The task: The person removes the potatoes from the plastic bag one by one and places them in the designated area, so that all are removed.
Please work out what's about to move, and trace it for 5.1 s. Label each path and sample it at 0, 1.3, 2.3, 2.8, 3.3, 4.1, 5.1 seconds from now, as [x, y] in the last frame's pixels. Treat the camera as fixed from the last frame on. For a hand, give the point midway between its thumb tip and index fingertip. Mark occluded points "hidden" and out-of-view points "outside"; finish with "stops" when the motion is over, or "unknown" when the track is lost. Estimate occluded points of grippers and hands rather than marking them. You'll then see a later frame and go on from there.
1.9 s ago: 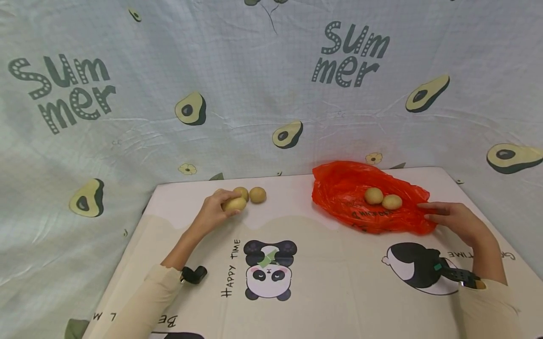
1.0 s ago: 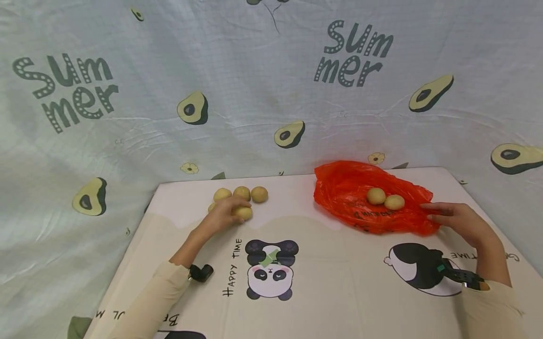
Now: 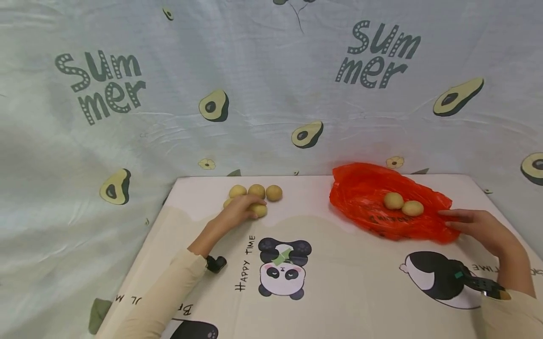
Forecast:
oval yellow potato: [412, 208] [412, 208] [412, 208] [412, 208] [412, 208] [414, 209] [407, 192]
left hand: [258, 210] [305, 194] [372, 190] [389, 193] [405, 200] [416, 206] [406, 194]

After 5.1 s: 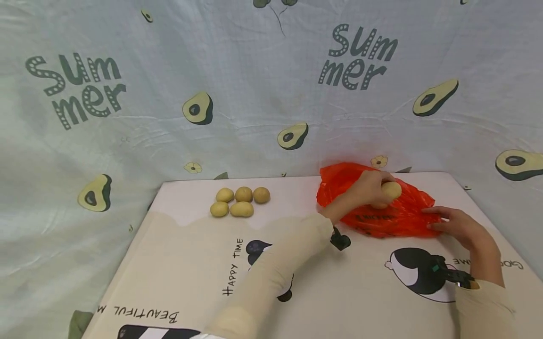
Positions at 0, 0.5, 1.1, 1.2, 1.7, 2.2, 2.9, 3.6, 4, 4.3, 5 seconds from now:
oval yellow potato: [390, 190] [371, 190] [361, 202] [360, 202] [342, 199] [326, 197] [309, 200] [291, 200] [284, 199] [281, 199] [274, 198]
left hand: [389, 193] [374, 192] [367, 203] [365, 203] [348, 202] [332, 200] [314, 201] [295, 201] [288, 200] [285, 200] [278, 199]
right hand: [423, 220] [423, 220] [423, 221] [423, 220] [422, 220] [423, 220] [422, 220] [424, 216] [431, 216] stops

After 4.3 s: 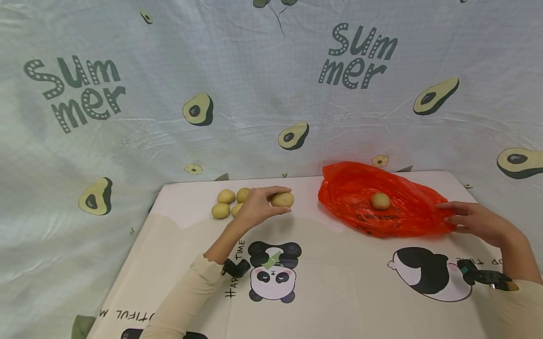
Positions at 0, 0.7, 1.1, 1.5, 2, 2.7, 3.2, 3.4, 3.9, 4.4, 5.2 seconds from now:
oval yellow potato: [283, 200] [276, 199] [269, 197] [267, 196] [265, 198] [264, 201] [264, 203] [263, 204] [264, 210] stops
left hand: [287, 201] [279, 200] [273, 199] [270, 198] [268, 200] [266, 203] [265, 205] [265, 205] [265, 211] [265, 209] [322, 196]

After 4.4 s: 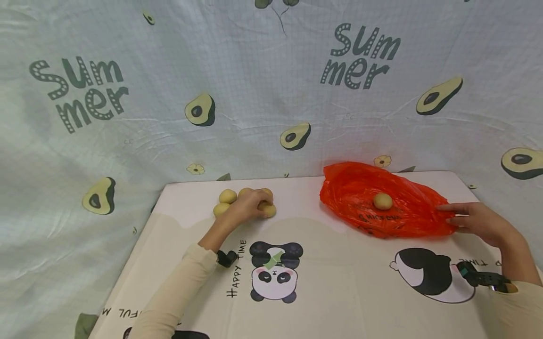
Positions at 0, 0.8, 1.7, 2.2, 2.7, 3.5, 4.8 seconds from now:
round yellow potato: [383, 202] [383, 202] [383, 202] [384, 201] [383, 200] [364, 205] [330, 206]
left hand: [267, 209] [323, 196] [379, 193] [386, 201] [386, 201] [366, 209] [333, 210]

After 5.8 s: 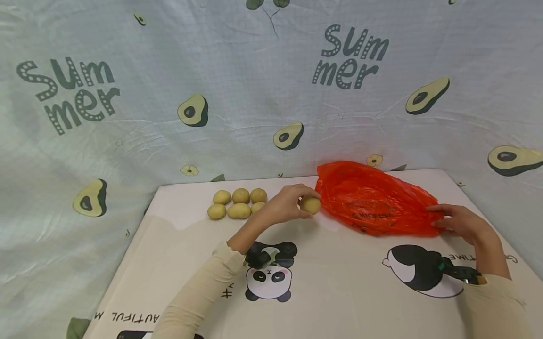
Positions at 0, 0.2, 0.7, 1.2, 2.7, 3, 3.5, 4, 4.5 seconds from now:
round yellow potato: [311, 204] [309, 204] [301, 204] [293, 205] [270, 212] [265, 215] [253, 218] [241, 218] [223, 220]
left hand: [312, 208] [311, 208] [303, 207] [296, 208] [273, 214] [266, 217] [255, 218] [243, 220] [225, 221]

